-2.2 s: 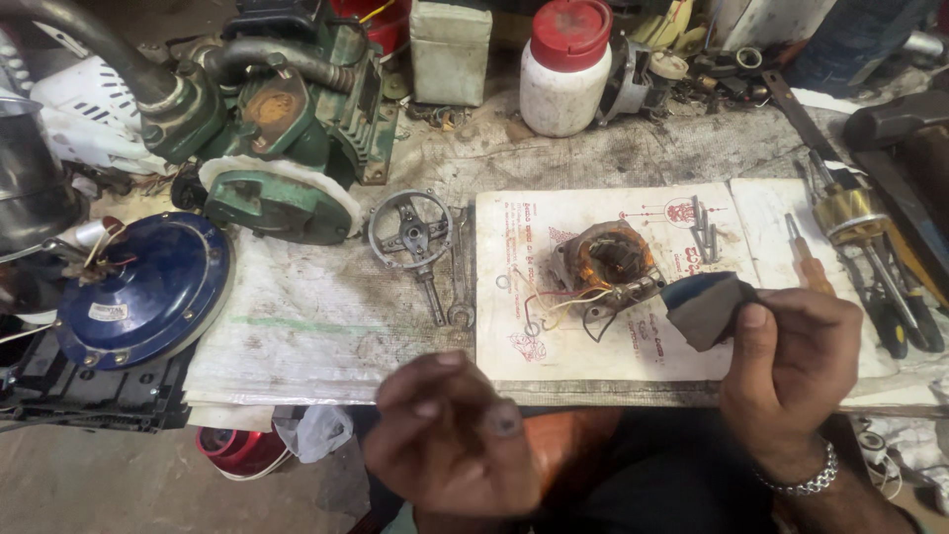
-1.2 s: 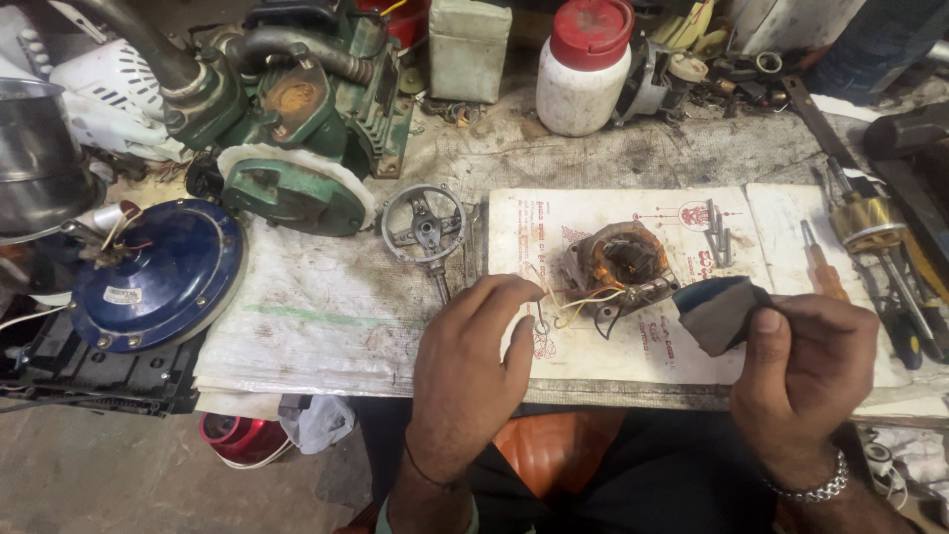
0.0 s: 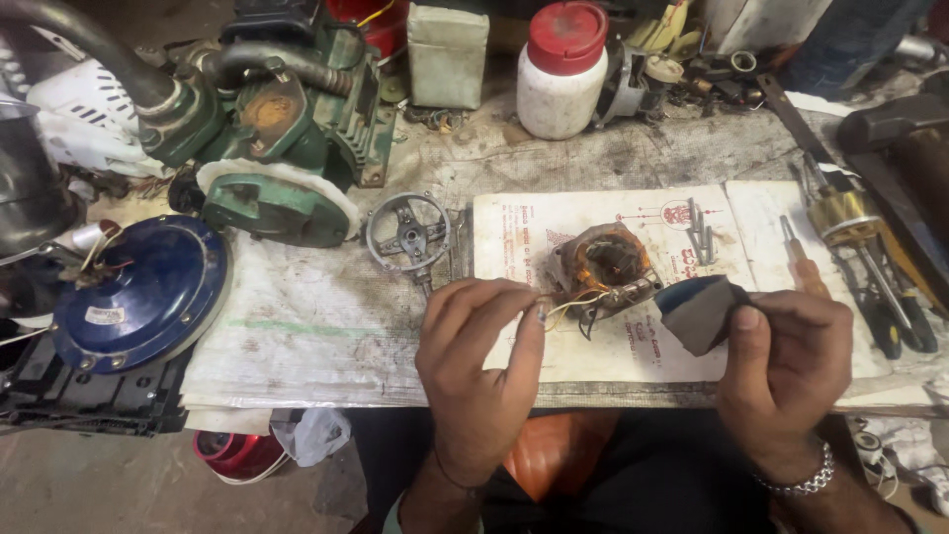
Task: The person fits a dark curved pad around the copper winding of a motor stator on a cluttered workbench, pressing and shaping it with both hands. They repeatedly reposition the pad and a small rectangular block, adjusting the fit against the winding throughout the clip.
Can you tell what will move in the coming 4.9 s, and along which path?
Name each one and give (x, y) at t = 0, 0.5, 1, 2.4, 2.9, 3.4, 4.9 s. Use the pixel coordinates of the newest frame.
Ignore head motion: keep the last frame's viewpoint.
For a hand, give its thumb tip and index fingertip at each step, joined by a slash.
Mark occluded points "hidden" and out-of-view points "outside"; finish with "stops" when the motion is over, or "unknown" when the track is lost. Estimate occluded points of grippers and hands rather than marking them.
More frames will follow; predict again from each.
left hand: (535, 315)/(530, 296) (585, 379)/(582, 363) (601, 385)/(614, 358) (642, 386)/(652, 362) (649, 358)/(646, 337) (643, 388)/(648, 370) (659, 343)/(649, 313)

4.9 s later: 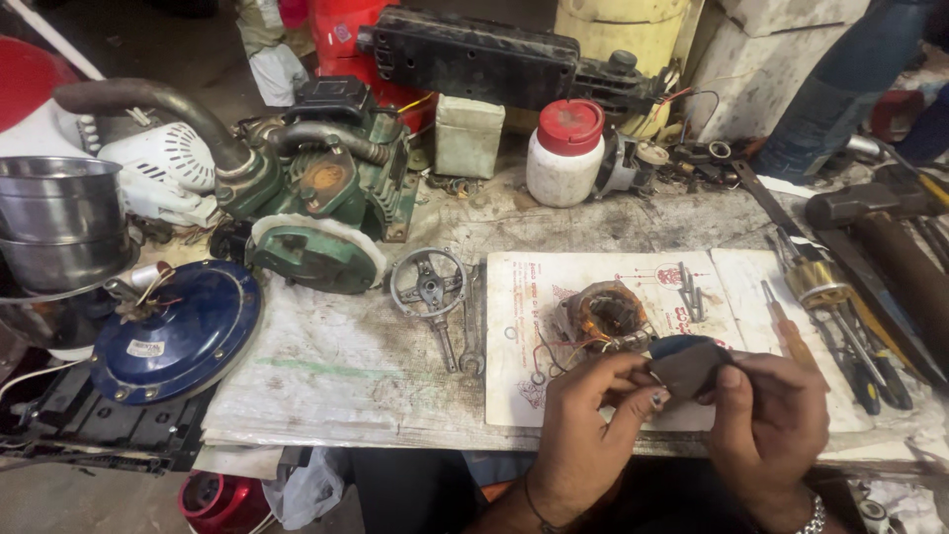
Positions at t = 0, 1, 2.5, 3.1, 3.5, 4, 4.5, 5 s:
dark curved sandpaper pad: (688, 366) (680, 367) (649, 361) (670, 367) (673, 370) (675, 371) stops
left hand: (658, 391)/(647, 362) (642, 392)/(640, 362) (631, 391)/(633, 374) (658, 401)/(662, 386) (664, 406)/(666, 390) (653, 408)/(659, 392) stops
right hand: (730, 373)/(751, 357) (721, 381)/(746, 367) (707, 364)/(692, 349) (717, 371)/(675, 354) (716, 371)/(666, 354) (706, 392)/(680, 333) (715, 381)/(671, 334) (701, 413)/(664, 351)

